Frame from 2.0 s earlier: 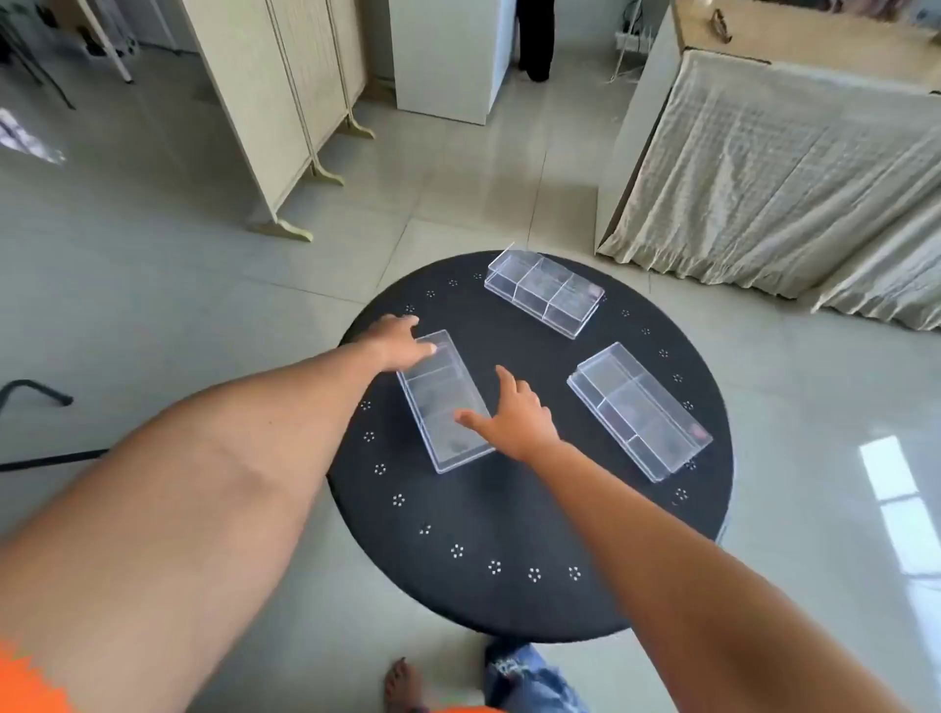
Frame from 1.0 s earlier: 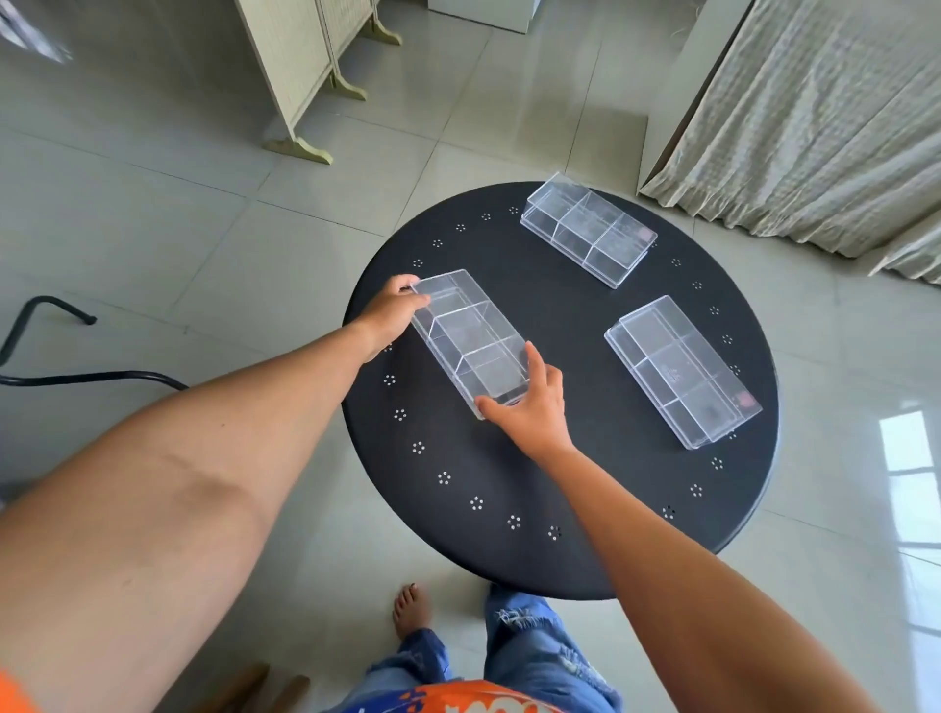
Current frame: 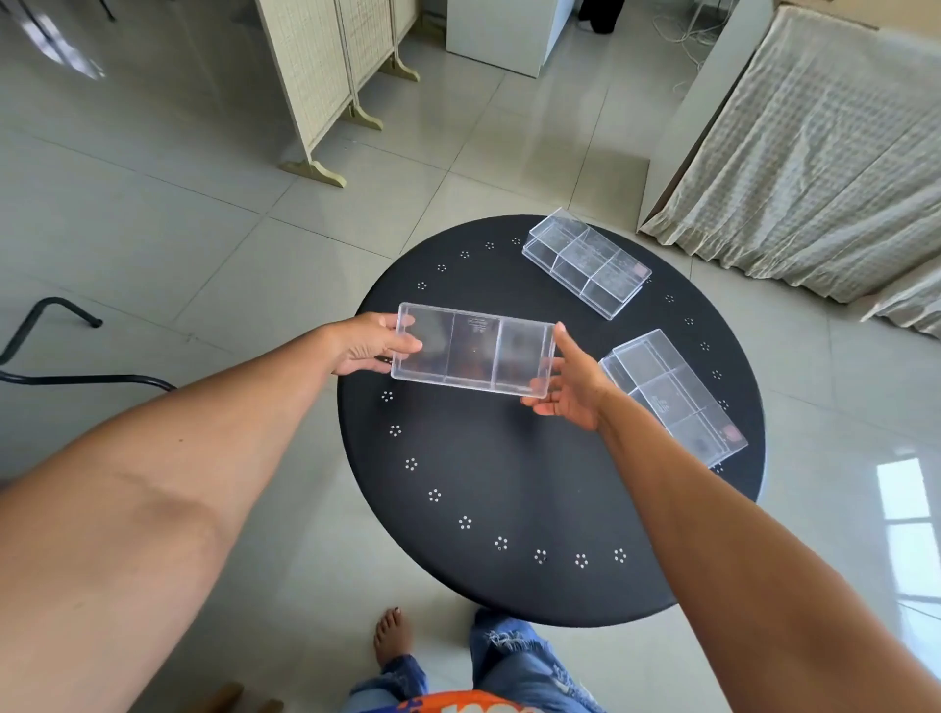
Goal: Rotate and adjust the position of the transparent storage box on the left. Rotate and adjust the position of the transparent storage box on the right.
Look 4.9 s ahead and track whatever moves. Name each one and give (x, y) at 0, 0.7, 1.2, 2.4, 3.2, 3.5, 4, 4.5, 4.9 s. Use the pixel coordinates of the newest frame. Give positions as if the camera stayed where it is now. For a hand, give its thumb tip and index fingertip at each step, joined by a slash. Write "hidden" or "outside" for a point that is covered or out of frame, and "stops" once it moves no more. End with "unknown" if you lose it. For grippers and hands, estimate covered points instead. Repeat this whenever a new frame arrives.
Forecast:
clear plastic divided storage box: (473, 350) (447, 347) (448, 348) (470, 329) stops
clear plastic divided storage box: (675, 398) (675, 398) (675, 398) (675, 398) (676, 396) (695, 372) (692, 360) (682, 358) (678, 362)
left hand: (418, 353)/(414, 326) (395, 337)/(392, 335) (379, 350)/(394, 337) (618, 374)/(610, 329) (644, 384)/(627, 346) (649, 351)/(637, 322) (640, 350)/(648, 308) (648, 339)/(629, 339) (632, 344)/(620, 338)
right hand: (550, 329)/(527, 371) (519, 377)/(502, 379) (522, 378)/(503, 377) (689, 434)/(776, 412) (691, 456)/(735, 428) (749, 396)/(752, 401) (773, 364)/(736, 383) (740, 368)/(728, 386) (749, 390)/(735, 395)

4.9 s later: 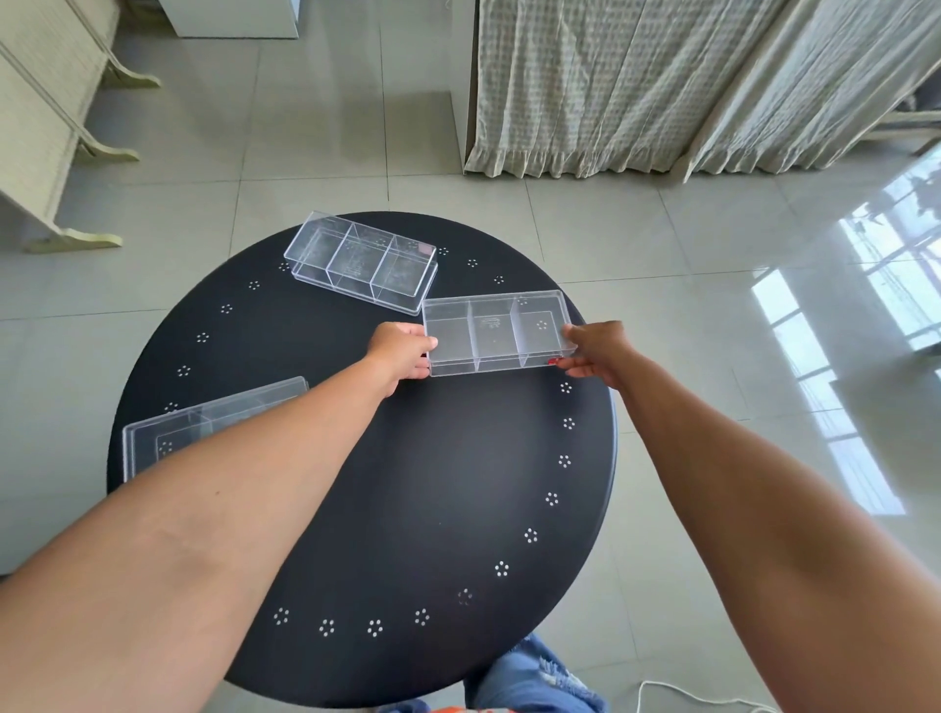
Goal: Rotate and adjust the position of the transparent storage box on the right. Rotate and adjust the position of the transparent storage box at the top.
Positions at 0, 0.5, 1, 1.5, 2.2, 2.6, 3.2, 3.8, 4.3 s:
clear plastic divided storage box: (360, 262) (360, 262) (360, 262) (360, 262) (360, 262) (359, 262) (360, 234) (362, 240) (372, 253)
left hand: (435, 343)/(426, 336) (433, 350)/(432, 337) (431, 352)/(422, 333) (364, 323)/(379, 312) (322, 287)/(274, 248) (316, 283)/(292, 252) (314, 245)/(279, 205) (309, 243)/(294, 240) (311, 264)/(312, 258)
right hand: (569, 335)/(561, 342) (570, 333)/(564, 333) (568, 335)/(560, 342) (553, 293)/(557, 282) (403, 309)/(432, 228) (405, 298)/(413, 230) (414, 204)/(411, 237) (417, 191)/(421, 232) (445, 252)/(437, 256)

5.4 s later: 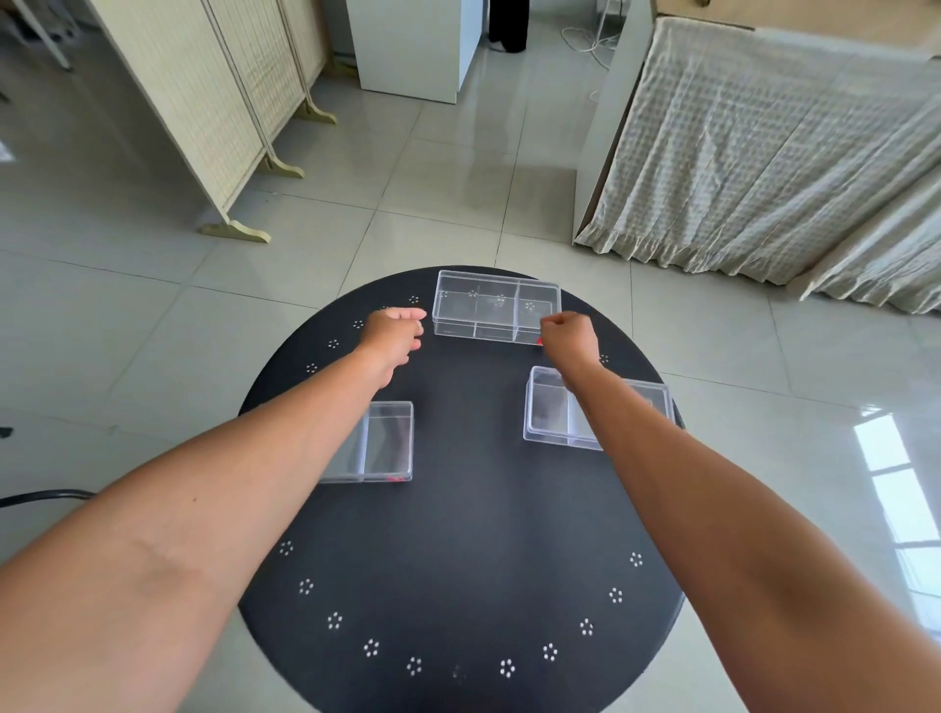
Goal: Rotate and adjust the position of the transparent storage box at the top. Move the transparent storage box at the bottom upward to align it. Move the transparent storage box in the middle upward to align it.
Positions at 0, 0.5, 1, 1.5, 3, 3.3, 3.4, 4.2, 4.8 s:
clear plastic divided storage box: (346, 444) (346, 444) (333, 449) (404, 486) (469, 522) stops
left hand: (413, 327)/(425, 315) (308, 406)/(291, 370) (283, 456)/(283, 445) (351, 492)/(347, 472) (401, 525)/(402, 502) (401, 519)/(403, 498) (400, 515)/(391, 491) (516, 406)/(507, 385) (551, 395)/(520, 384)
right hand: (552, 328)/(535, 329) (447, 435)/(435, 442) (386, 468)/(386, 455) (474, 506)/(462, 493) (549, 539)/(534, 536) (550, 540)/(536, 540) (550, 540)/(539, 550) (671, 440)/(680, 436) (655, 418)/(648, 415)

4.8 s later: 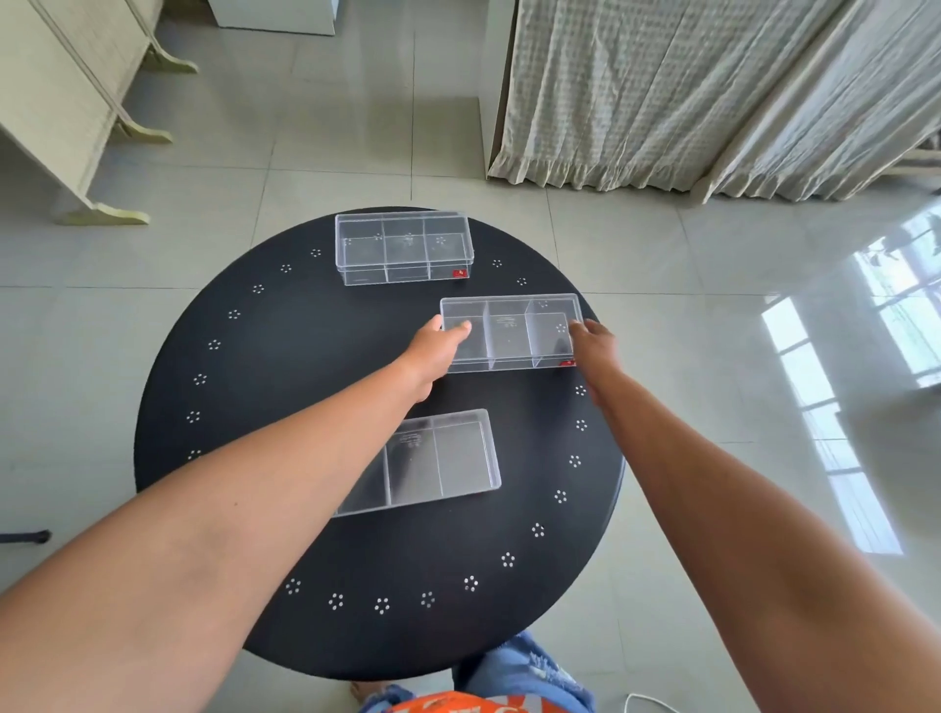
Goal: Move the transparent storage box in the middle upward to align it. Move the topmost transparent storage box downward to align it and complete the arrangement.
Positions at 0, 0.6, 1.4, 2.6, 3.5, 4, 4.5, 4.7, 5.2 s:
clear plastic divided storage box: (512, 332) (411, 359) (400, 377) stops
clear plastic divided storage box: (403, 247) (403, 247) (403, 247) (403, 247) (406, 242) (399, 254) (393, 296) (392, 301) (393, 306)
left hand: (469, 322)/(440, 319) (343, 356)/(335, 353) (333, 380)/(316, 378) (308, 356)/(294, 365) (344, 218)/(334, 239) (332, 235)/(338, 251) (325, 285)/(320, 291) (325, 294)/(319, 296) (327, 309)/(313, 306)
right hand: (573, 326)/(567, 326) (486, 358)/(472, 371) (476, 377)/(459, 387) (490, 336)/(500, 351) (459, 237)/(460, 243) (457, 242)/(467, 241) (451, 284)/(457, 286) (453, 291)/(454, 299) (451, 297)/(463, 295)

